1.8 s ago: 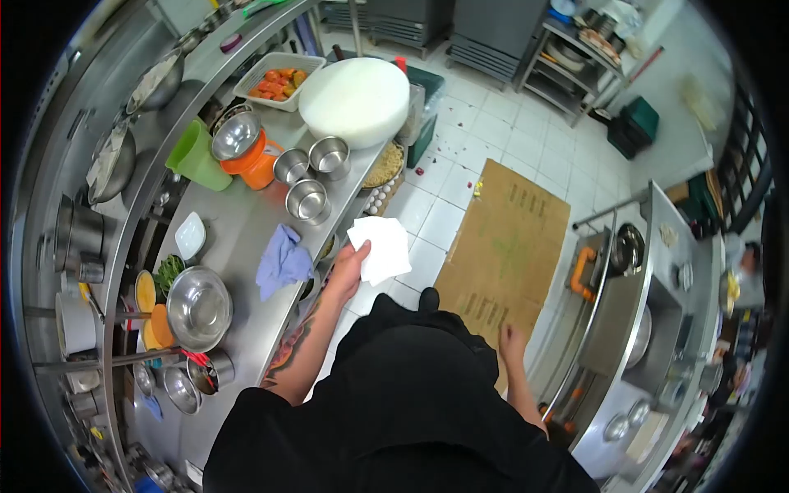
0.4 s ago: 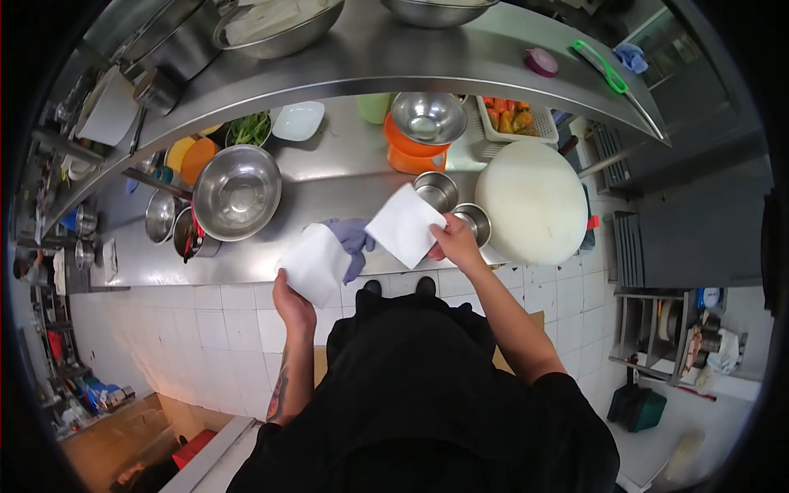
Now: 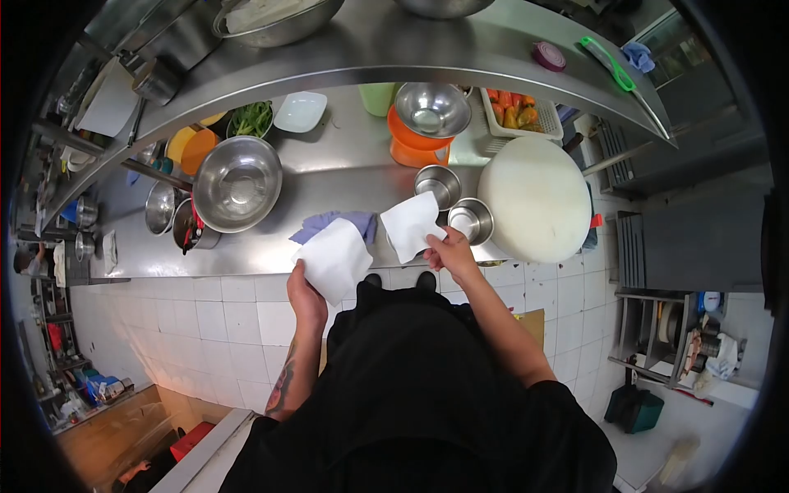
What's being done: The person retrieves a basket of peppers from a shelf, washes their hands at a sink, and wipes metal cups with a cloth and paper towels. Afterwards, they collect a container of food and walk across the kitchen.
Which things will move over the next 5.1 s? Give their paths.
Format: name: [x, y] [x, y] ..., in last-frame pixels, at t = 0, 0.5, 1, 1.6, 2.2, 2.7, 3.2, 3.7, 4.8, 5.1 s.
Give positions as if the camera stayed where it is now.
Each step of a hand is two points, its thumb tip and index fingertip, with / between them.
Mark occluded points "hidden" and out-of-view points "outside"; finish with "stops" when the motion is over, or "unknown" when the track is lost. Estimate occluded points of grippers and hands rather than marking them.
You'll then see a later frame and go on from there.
white paper towel: [334, 259] [330, 256] [324, 257] [323, 260] [323, 267] [361, 281] hidden hidden [376, 294] [358, 299]
left hand: [298, 258]/[310, 246] [293, 255]/[306, 244] [288, 257]/[302, 247] [287, 262]/[301, 253] [289, 268]/[304, 259] [367, 256]/[366, 237] [395, 255]/[398, 248] [394, 250]/[395, 246] [393, 254]/[403, 249] [355, 271]/[361, 256]
right hand: [429, 234]/[430, 231] [432, 237]/[433, 239] [442, 254]/[451, 250] [405, 242]/[401, 231] [401, 237]/[398, 223] [420, 243]/[417, 224] [423, 256]/[424, 250] [425, 251]/[426, 249] [410, 239]/[410, 231] [409, 238]/[398, 228]

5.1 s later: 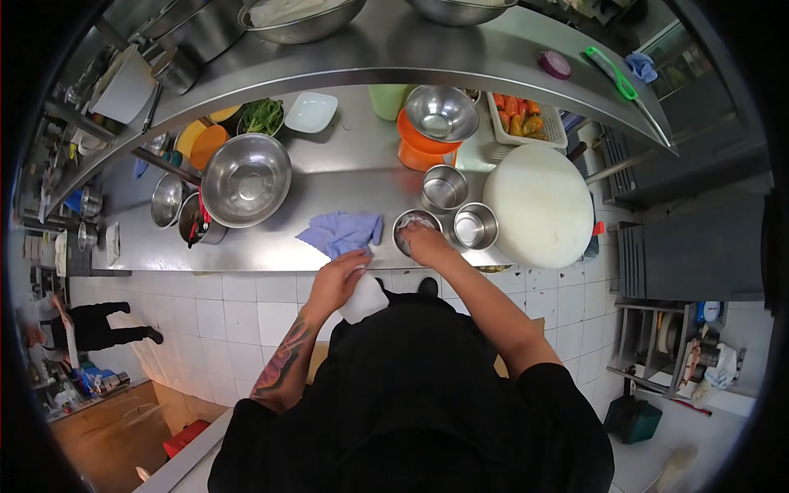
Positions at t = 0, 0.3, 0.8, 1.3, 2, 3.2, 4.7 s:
white paper towel: hidden hidden hidden hidden hidden [488, 193] [473, 220]
white paper towel: [364, 297] [351, 277] [367, 243] [341, 216] [390, 243] [430, 201] [414, 230]
left hand: [362, 269]/[368, 255] [333, 265]/[334, 245] [335, 237]/[319, 210] [327, 240]/[326, 213] [384, 271]/[369, 236] [443, 176]/[445, 174] [415, 208]/[418, 207]
right hand: [415, 240]/[404, 230] [409, 238]/[398, 226] [392, 234]/[394, 206] [344, 248]/[342, 232] [394, 267]/[396, 261] [504, 205]/[500, 209] [469, 224]/[474, 212]

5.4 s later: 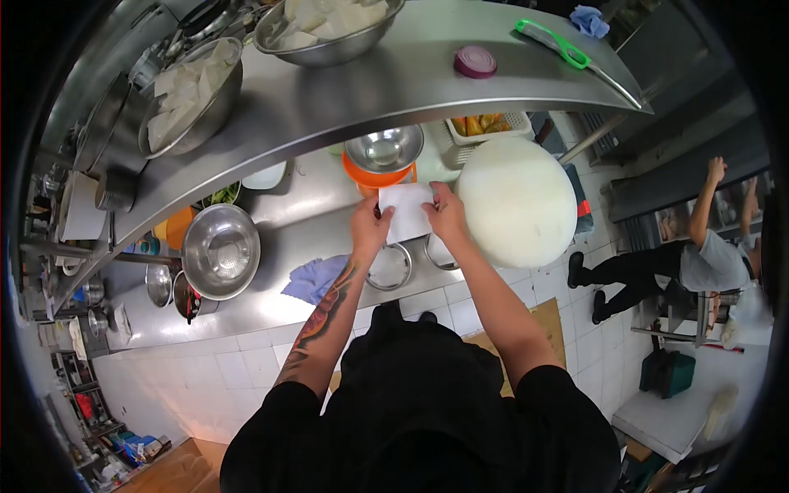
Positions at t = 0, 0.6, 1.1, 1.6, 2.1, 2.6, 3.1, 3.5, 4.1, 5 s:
square white bowl: hidden hidden hidden hidden hidden hidden [200, 330] [258, 395] [434, 444] [620, 394]
left hand: [390, 206]/[383, 197] [391, 208]/[383, 201] [335, 288]/[327, 278] [352, 405]/[348, 401] [259, 352]/[260, 350] [211, 317]/[216, 318] [211, 329]/[211, 331] [268, 412]/[270, 417] [456, 439]/[453, 440] [616, 392]/[614, 393]
right hand: [424, 203]/[433, 182] [407, 214]/[398, 202] [401, 215]/[397, 210] [378, 234]/[377, 221] [271, 347]/[257, 334] [265, 338]/[237, 316] [272, 342]/[241, 314] [276, 326]/[246, 310] [300, 364]/[284, 355] [570, 475]/[565, 476]

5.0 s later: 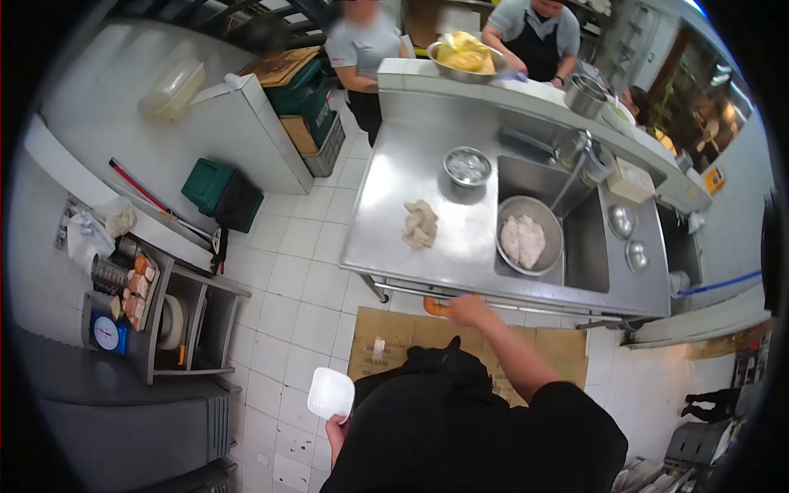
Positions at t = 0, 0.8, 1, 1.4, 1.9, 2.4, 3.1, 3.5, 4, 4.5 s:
square white bowl: [330, 393] [227, 198] [247, 164] [267, 104] [307, 56] [348, 44] [398, 22] [405, 28] [444, 22] [452, 38]
white plastic chair: hidden hidden hidden [383, 50] [383, 50] [383, 50] [412, 59] [419, 66] stops
left hand: [343, 415]/[342, 405] [215, 210]/[217, 205] [236, 175]/[239, 174] [256, 110]/[259, 111] [297, 61]/[299, 62] [342, 47]/[344, 50] [392, 22]/[393, 25] [398, 28]/[400, 31] [440, 19]/[442, 23] [459, 35]/[462, 38]
right hand: [449, 313]/[453, 307] [336, 222]/[348, 221] [324, 164]/[334, 162] [317, 48]/[322, 43] [336, 39]/[351, 33] [359, 35]/[374, 30] [378, 59]/[390, 62] [384, 62]/[393, 65] [397, 53]/[400, 54] [393, 53]/[401, 56]

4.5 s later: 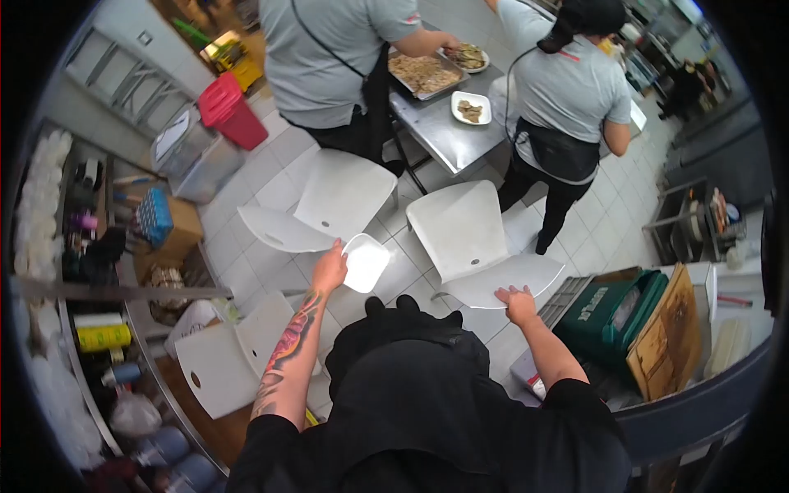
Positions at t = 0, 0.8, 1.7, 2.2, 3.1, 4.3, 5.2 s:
square white bowl: [362, 263] [342, 227] [380, 201] [415, 144] [400, 122] [420, 127] [420, 122]
white plastic chair: [475, 250] [489, 301] hidden hidden hidden hidden hidden
left hand: [343, 253]/[341, 246] [323, 230]/[329, 230] [366, 206]/[368, 208] [404, 148]/[409, 155] [392, 131]/[390, 133] [411, 135]/[416, 139] [410, 127]/[414, 133]
right hand: [510, 304]/[498, 291] [484, 252]/[490, 256] [453, 81]/[452, 80] [438, 78]/[434, 77] [437, 86]/[429, 84] [458, 96]/[447, 93] [440, 92]/[431, 95]

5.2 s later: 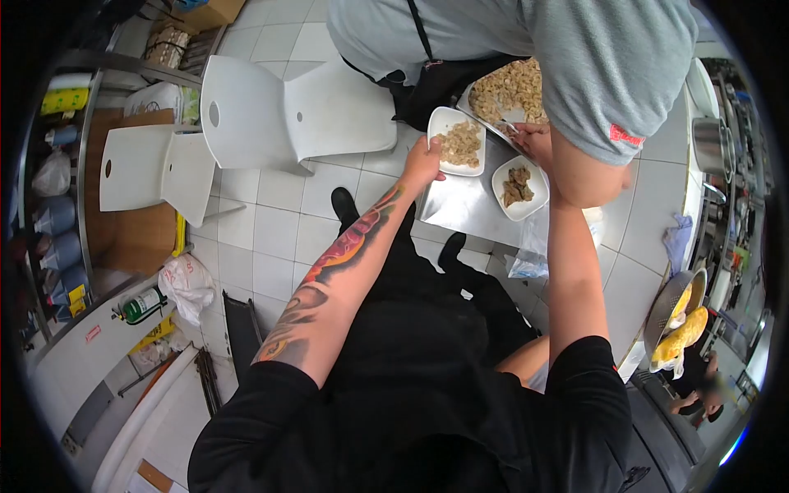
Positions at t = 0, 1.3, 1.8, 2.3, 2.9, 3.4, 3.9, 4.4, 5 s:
square white bowl: [456, 141] [335, 205] [190, 303] [220, 376] [139, 305] [105, 188] [119, 53] outside hidden
left hand: [436, 135]/[437, 141] [302, 216]/[321, 212] [190, 327]/[195, 311] [221, 394]/[229, 377] [133, 316]/[147, 305] [92, 200]/[106, 195] [106, 55]/[119, 58] outside unknown
right hand: [521, 136]/[512, 126] [515, 127]/[521, 120] [307, 192]/[325, 206] [177, 222]/[200, 245] [161, 152]/[186, 165] [222, 56]/[240, 63] [221, 3]/[213, 24] outside outside

